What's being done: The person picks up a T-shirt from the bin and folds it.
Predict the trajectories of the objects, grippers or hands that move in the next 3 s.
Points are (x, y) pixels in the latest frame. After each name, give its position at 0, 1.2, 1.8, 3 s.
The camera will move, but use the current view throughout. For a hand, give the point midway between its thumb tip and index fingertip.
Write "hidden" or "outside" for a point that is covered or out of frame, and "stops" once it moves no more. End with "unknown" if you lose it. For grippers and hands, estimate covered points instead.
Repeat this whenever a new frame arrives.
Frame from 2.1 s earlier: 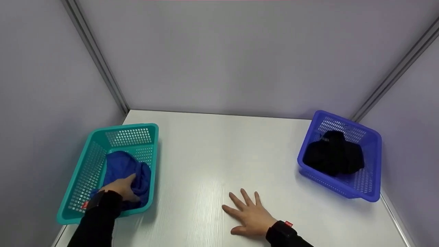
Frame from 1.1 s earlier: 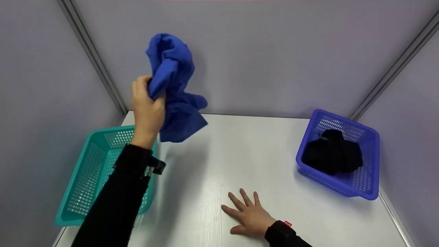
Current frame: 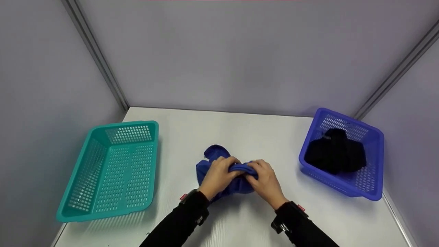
blue T-shirt: (226, 174) (229, 178) (237, 191) hidden
left hand: (240, 168) (211, 144) (248, 164) unknown
right hand: (245, 168) (266, 167) (242, 170) unknown

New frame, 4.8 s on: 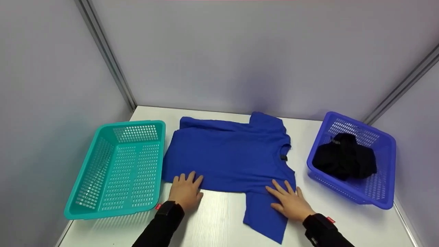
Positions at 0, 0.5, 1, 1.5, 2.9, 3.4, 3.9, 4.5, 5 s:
blue T-shirt: (233, 161) (237, 162) (239, 164) (239, 167) (242, 168) (242, 170) (242, 171) (241, 164) (239, 163)
left hand: (200, 185) (183, 190) (176, 196) (173, 196) (173, 185) (170, 188) (168, 185) (169, 170) (174, 162)
right hand: (268, 197) (287, 196) (294, 224) (298, 228) (305, 204) (309, 217) (309, 200) (305, 159) (292, 159)

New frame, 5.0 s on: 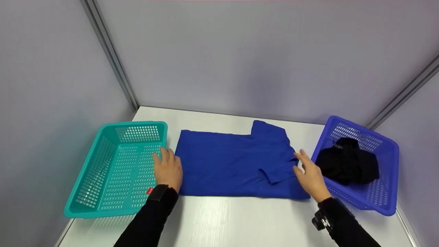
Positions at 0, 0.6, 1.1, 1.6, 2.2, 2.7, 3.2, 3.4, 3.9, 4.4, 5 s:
blue T-shirt: (240, 165) (238, 167) (237, 184) (237, 185) (237, 186) (237, 186) (240, 197) stops
left hand: (175, 163) (205, 195) (206, 213) (201, 210) (198, 195) (195, 179) (192, 184) (191, 186) (188, 175) (186, 179) (187, 172)
right hand: (293, 162) (281, 202) (287, 219) (275, 197) (275, 188) (280, 179) (284, 190) (280, 186) (281, 168) (265, 189) (256, 190)

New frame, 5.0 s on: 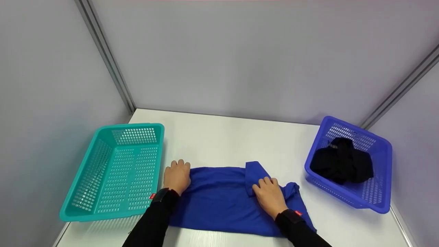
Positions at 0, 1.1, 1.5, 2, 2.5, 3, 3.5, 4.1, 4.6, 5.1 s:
blue T-shirt: (237, 200) (240, 193) (239, 192) (237, 204) (238, 204) (235, 200) (227, 194) (228, 173) (222, 164) (221, 170)
left hand: (185, 173) (180, 160) (180, 160) (176, 177) (178, 181) (199, 206) (227, 224) (236, 201) (222, 188) (215, 214)
right hand: (254, 190) (283, 149) (287, 148) (301, 198) (306, 227) (279, 207) (243, 191) (243, 185) (232, 207) (241, 216)

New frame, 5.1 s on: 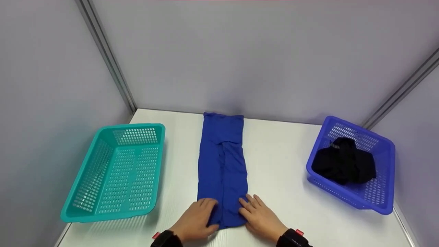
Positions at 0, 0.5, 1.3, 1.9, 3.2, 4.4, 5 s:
blue T-shirt: (222, 170) (222, 171) (231, 180) (231, 175) (228, 170) (233, 194) (232, 191)
left hand: (216, 215) (204, 216) (213, 210) (213, 177) (202, 202) (206, 170) (203, 175)
right hand: (242, 217) (245, 220) (265, 214) (252, 176) (257, 200) (256, 166) (256, 177)

